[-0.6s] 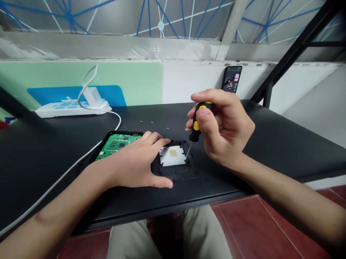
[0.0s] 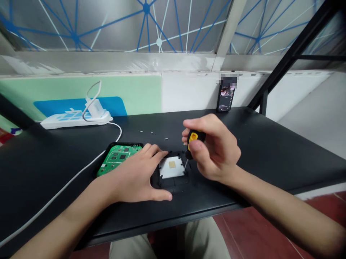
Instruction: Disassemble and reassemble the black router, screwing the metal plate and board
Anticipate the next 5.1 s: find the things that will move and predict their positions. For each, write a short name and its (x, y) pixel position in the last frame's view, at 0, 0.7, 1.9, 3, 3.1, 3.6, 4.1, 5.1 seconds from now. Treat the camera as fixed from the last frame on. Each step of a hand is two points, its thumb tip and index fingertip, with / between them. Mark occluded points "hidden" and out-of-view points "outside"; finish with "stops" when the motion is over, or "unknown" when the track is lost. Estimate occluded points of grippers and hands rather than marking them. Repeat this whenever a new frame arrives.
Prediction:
black and yellow screwdriver: (192, 145) (174, 128) (182, 135) (183, 135) (183, 136) (190, 129) stops
black router cover with metal plate: (174, 171) (184, 175) (181, 170) stops
left hand: (171, 194)/(173, 155) (187, 205)/(174, 161) (169, 196)/(164, 168) (167, 194)/(169, 171) (167, 194)/(168, 172) (166, 194)/(167, 173) (167, 193)/(167, 173) (170, 195)/(167, 173)
right hand: (188, 143)/(185, 123) (179, 129)/(183, 118) (182, 122)/(182, 121) (183, 122)/(183, 120) (182, 122)/(183, 120) (192, 120)/(194, 108) (192, 126)/(195, 112) (191, 137)/(197, 109)

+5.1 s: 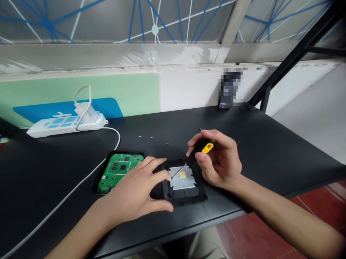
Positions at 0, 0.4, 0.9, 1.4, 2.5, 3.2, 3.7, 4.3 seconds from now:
black and yellow screwdriver: (198, 151) (204, 156) (198, 151) (193, 143) (194, 146) (193, 145) (191, 144) (182, 151)
right hand: (196, 155)/(204, 132) (194, 160)/(212, 141) (193, 151)/(205, 134) (193, 136)/(197, 122) (195, 141)/(198, 123) (194, 141)/(197, 123) (192, 136)/(194, 121) (181, 159)/(181, 132)

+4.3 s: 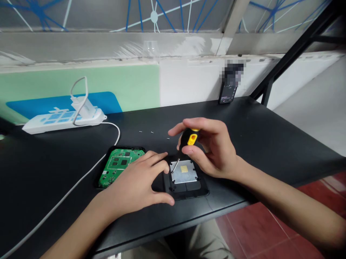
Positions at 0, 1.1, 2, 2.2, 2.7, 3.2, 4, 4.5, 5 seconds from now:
black and yellow screwdriver: (186, 142) (179, 149) (176, 148) (182, 148) (181, 146) (180, 150) (177, 148) stops
left hand: (174, 201)/(166, 179) (175, 201)/(176, 158) stops
right hand: (184, 152)/(185, 123) (168, 152)/(164, 139) (184, 148)/(173, 119) (176, 154)/(173, 125) (171, 151)/(175, 129) (167, 157)/(172, 132) (189, 148)/(171, 124) (187, 146)/(169, 121) (182, 149)/(171, 120)

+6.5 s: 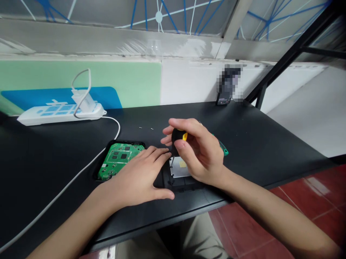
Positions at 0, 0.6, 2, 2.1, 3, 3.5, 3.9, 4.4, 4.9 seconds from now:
black and yellow screwdriver: (177, 140) (178, 141) (180, 140) (180, 139) (175, 139) (179, 139) (183, 135) (193, 129) (190, 131)
black router cover with metal plate: (182, 173) (181, 174) (178, 172) (177, 172) (178, 171) (178, 171) (177, 170) (174, 162) (172, 161)
left hand: (175, 194)/(176, 156) (174, 194)/(176, 157) (174, 196)/(177, 160) (174, 195)/(177, 159) (173, 197)/(175, 159) (174, 197)/(177, 159) (175, 194)/(177, 158) (166, 186)/(167, 153) (166, 185)/(166, 149)
right hand: (179, 144)/(171, 123) (171, 146)/(167, 130) (168, 141)/(168, 126) (168, 140)/(169, 125) (168, 140)/(166, 124) (168, 140)/(167, 127) (172, 140)/(172, 119) (188, 127)/(188, 123) (184, 129)/(188, 126)

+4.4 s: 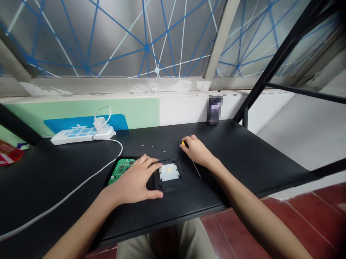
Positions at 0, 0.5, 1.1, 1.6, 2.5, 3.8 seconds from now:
black and yellow screwdriver: (185, 146) (184, 147) (185, 148) (190, 145) (189, 145) (192, 149)
black router cover with metal plate: (170, 176) (170, 175) (179, 176) (190, 159) stops
green circuit board: (121, 170) (121, 170) (121, 170) (121, 170) (132, 176) (157, 174)
black router shell: (121, 170) (121, 170) (121, 170) (121, 170) (132, 177) (157, 174)
left hand: (162, 194)/(163, 167) (162, 193)/(163, 163) (171, 194)/(170, 162) (178, 190)/(173, 153) (125, 193)/(127, 158) (154, 194)/(149, 156)
right hand: (182, 144)/(182, 141) (178, 146)/(182, 143) (182, 148)/(183, 143) (186, 145)/(187, 142) (186, 145)/(188, 143) (176, 194)/(168, 167)

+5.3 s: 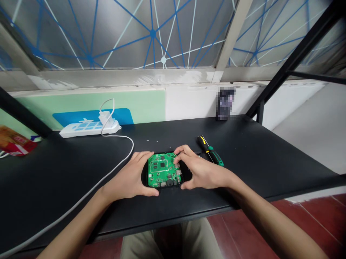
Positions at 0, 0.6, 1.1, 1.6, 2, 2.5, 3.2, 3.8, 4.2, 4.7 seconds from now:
green circuit board: (164, 170) (161, 166) (161, 167) (162, 169) (161, 171) (160, 169) (159, 170) (157, 158) (158, 154) (158, 153)
black router shell: (164, 170) (161, 167) (161, 168) (162, 169) (161, 172) (161, 171) (160, 172) (160, 177) stops
left hand: (158, 192)/(156, 154) (157, 190)/(154, 155) (154, 188)/(154, 156) (154, 190)/(155, 156) (154, 196)/(154, 159) (155, 194)/(151, 156) (153, 193)/(151, 156) (152, 176)/(148, 139) (152, 170)/(148, 136) (151, 171)/(144, 140)
right hand: (184, 187)/(176, 166) (182, 181)/(177, 172) (180, 182)/(172, 164) (182, 186)/(175, 165) (182, 188)/(175, 168) (181, 187)/(175, 167) (175, 176)/(165, 148) (173, 163)/(167, 133) (174, 167)/(169, 133) (170, 176)/(169, 133)

